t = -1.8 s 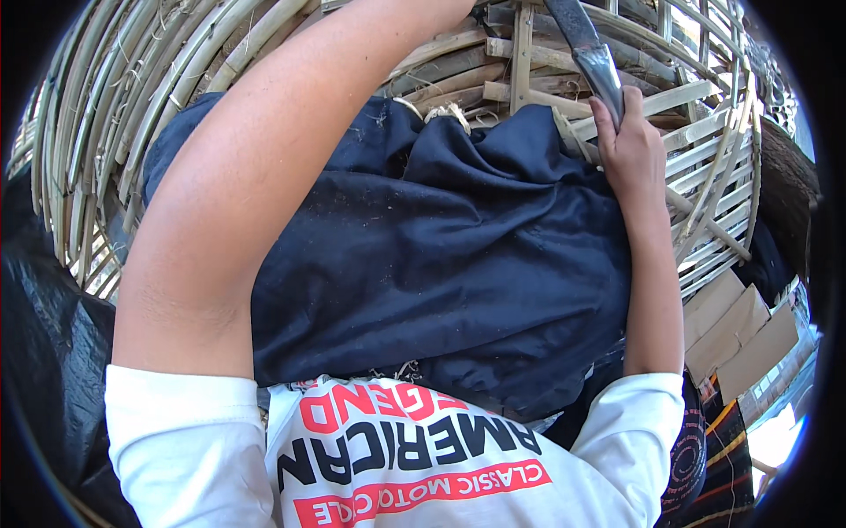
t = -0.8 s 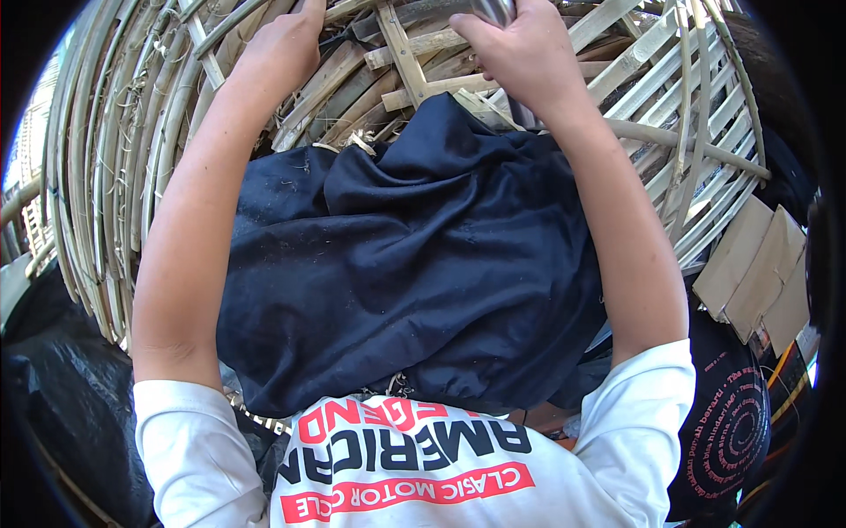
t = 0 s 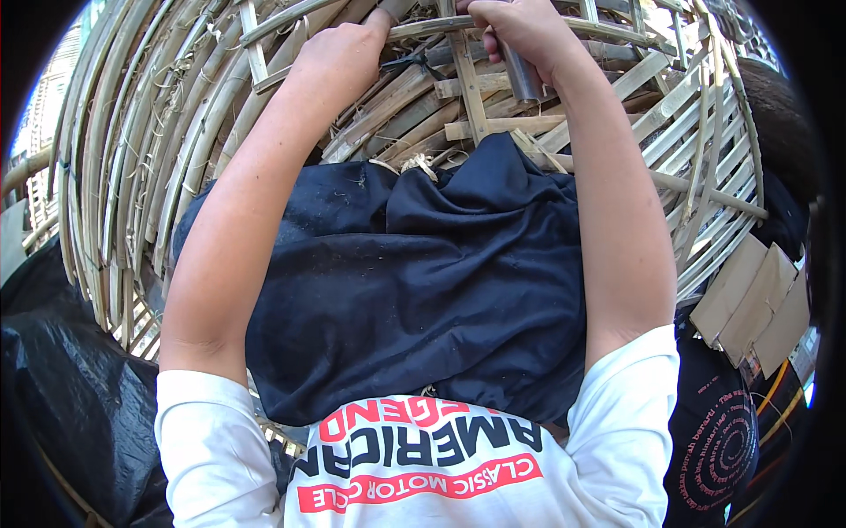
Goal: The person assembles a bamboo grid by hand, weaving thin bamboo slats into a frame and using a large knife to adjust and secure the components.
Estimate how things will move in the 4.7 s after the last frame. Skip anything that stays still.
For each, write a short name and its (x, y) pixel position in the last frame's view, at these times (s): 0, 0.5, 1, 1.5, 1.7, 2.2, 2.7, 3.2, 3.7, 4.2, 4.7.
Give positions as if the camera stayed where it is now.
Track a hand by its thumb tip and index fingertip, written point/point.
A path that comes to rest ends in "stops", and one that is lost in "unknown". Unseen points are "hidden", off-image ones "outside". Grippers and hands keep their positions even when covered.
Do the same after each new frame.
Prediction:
large metal-handled knife: (509, 46) outside outside outside outside (539, 94) (550, 92) (542, 88) (563, 102) (558, 95) (609, 100)
bamboo slat grid panel: (430, 20) outside outside outside outside outside outside outside outside outside outside
left hand: (360, 53)/(368, 26) (447, 51)/(412, 9) (450, 50)/(461, 7) (434, 53)/(466, 9) (415, 53)/(470, 10) (411, 49)/(469, 7) (413, 51)/(471, 8) (418, 54)/(477, 12) (415, 52)/(476, 9) (410, 45)/(474, 4) (414, 51)/(478, 11)
right hand: (472, 6)/(476, 2) (470, 28)/(471, 4) (474, 36)/(470, 10) (488, 36)/(479, 14) (550, 44)/(557, 38) (549, 139)/(570, 101) (558, 132)/(578, 95) (559, 131)/(574, 92) (565, 126)/(578, 89) (581, 125)/(592, 91) (593, 140)/(617, 102)

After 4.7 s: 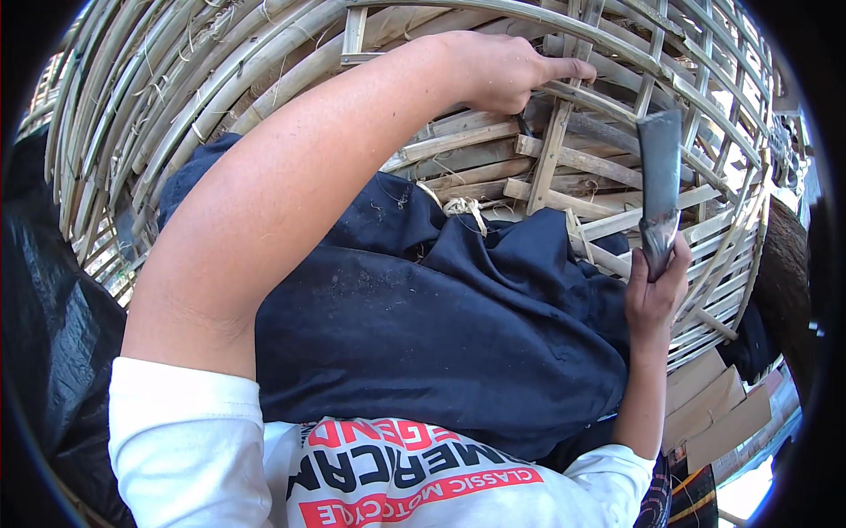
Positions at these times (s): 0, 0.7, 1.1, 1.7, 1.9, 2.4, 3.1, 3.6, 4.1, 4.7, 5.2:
large metal-handled knife: (660, 218) (618, 178) (672, 207) (643, 120) (651, 130) (629, 142) (625, 139) (645, 125) (665, 42) outside outside
bamboo slat grid panel: (588, 16) (579, 17) (589, 3) outside outside outside outside outside outside outside outside
left hand: (507, 86)/(585, 77) (508, 82)/(584, 73) (508, 91)/(580, 76) (532, 51)/(588, 14) outside outside outside outside outside outside outside
right hand: (630, 245)/(666, 223) (617, 223)/(647, 197) (630, 233)/(634, 228) (591, 106)/(603, 129) (598, 109)/(607, 129) (575, 102)/(591, 114) (569, 98)/(595, 106) (578, 104)/(606, 112) (600, 67)/(624, 52) (571, 2)/outside (572, 11)/outside

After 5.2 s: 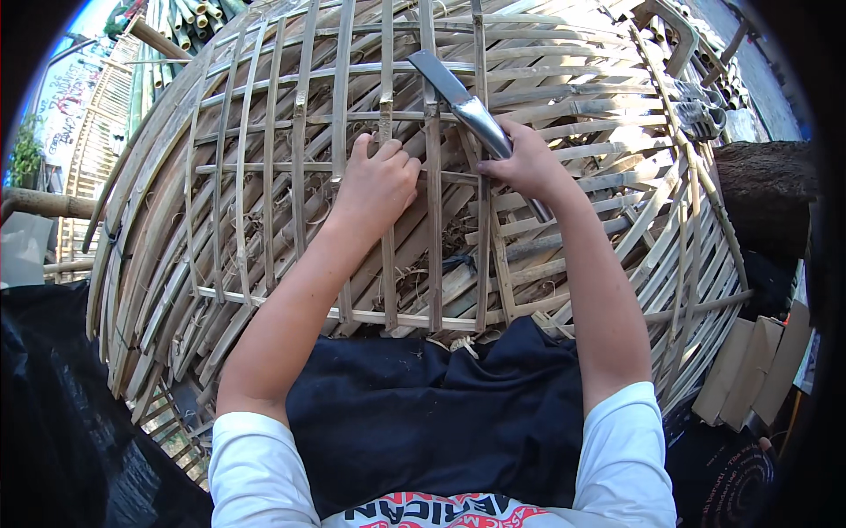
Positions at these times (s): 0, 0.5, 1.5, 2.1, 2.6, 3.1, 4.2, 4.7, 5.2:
large metal-handled knife: (476, 116) (491, 103) (541, 233) (517, 231) (518, 233) (511, 216) (507, 213) (513, 214) (514, 226)
left hand: (406, 191)/(407, 172) (403, 167)/(403, 164) (417, 169)/(417, 153) (410, 173)/(407, 164) (409, 180)/(403, 168) (410, 196)/(405, 162) (413, 163)/(406, 151) (413, 171)/(411, 158) (416, 169)/(415, 148)
right hand: (481, 167)/(487, 131) (484, 156)/(498, 131) (532, 262)/(549, 242) (505, 267)/(529, 235) (509, 266)/(534, 236) (483, 255)/(529, 220) (485, 253)/(525, 223) (485, 255)/(528, 225) (508, 260)/(524, 237)

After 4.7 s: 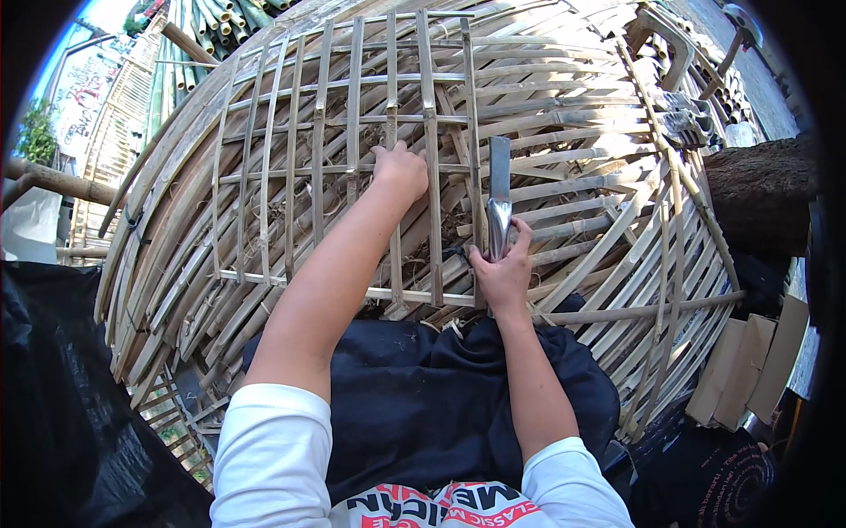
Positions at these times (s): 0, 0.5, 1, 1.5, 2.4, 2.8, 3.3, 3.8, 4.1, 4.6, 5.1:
large metal-handled knife: (498, 211) (499, 220) (491, 222) (486, 224) (489, 220) (490, 217) (525, 216) (497, 213) (510, 216) (492, 212) (500, 148)
right hand: (474, 247)/(513, 221) (493, 250)/(507, 231) (483, 254)/(498, 229) (490, 251)/(504, 229) (478, 256)/(501, 226) (486, 248)/(505, 222) (508, 254)/(535, 225) (497, 253)/(510, 225) (503, 259)/(526, 233) (494, 254)/(506, 226) (482, 192)/(509, 171)

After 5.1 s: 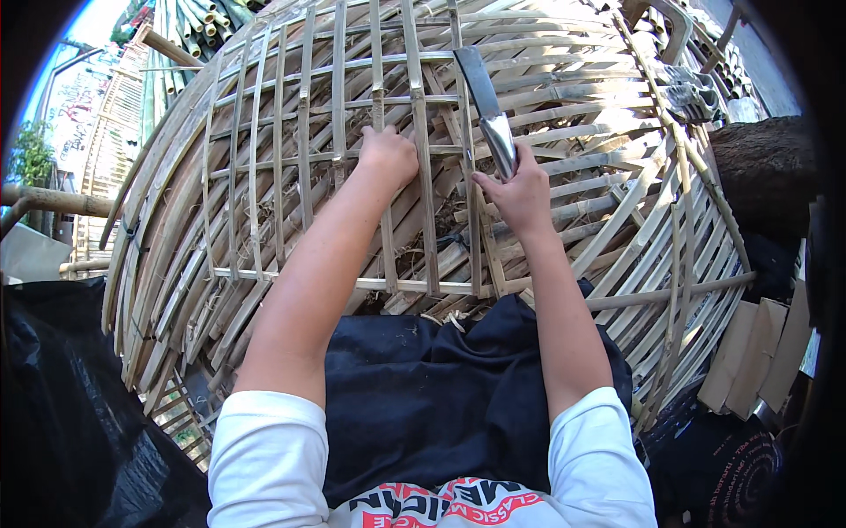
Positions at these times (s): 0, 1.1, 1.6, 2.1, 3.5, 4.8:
large metal-handled knife: (496, 128) (517, 231) (514, 224) (501, 221) (504, 208) (493, 179)
right hand: (478, 176)/(507, 153) (521, 261)/(540, 240) (517, 253)/(537, 233) (491, 244)/(513, 242) (498, 230)/(526, 235) (472, 218)/(493, 206)

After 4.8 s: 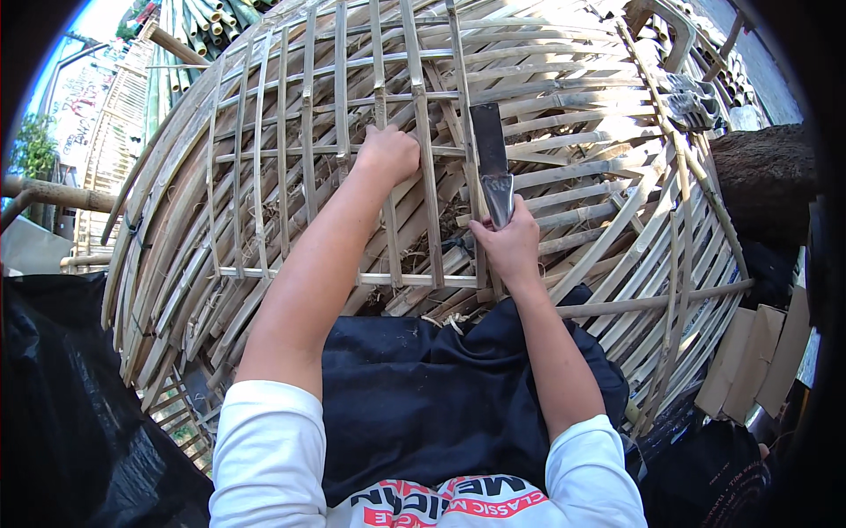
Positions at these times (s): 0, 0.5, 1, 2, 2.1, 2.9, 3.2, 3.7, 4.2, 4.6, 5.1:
large metal-handled knife: (496, 185) (513, 184) (512, 183) (506, 184) (505, 183) (507, 184) (508, 184) (508, 187) (511, 217) (500, 216) (498, 211)
left hand: (407, 156)/(400, 157) (408, 147)/(406, 142) (408, 149)/(408, 140) (409, 157)/(407, 137) (409, 156)/(407, 136) (407, 149)/(403, 143) (407, 150)/(404, 140) (407, 152)/(409, 141) (409, 153)/(412, 140) (408, 154)/(409, 144) (403, 157)/(405, 154)
right hand: (475, 223)/(495, 211) (477, 222)/(498, 212) (478, 220)/(498, 211) (477, 222)/(498, 210) (477, 222)/(498, 210) (480, 223)/(499, 212) (480, 223)/(499, 213) (484, 219)/(504, 210) (501, 245)/(525, 213) (496, 244)/(518, 210) (494, 234)/(517, 201)

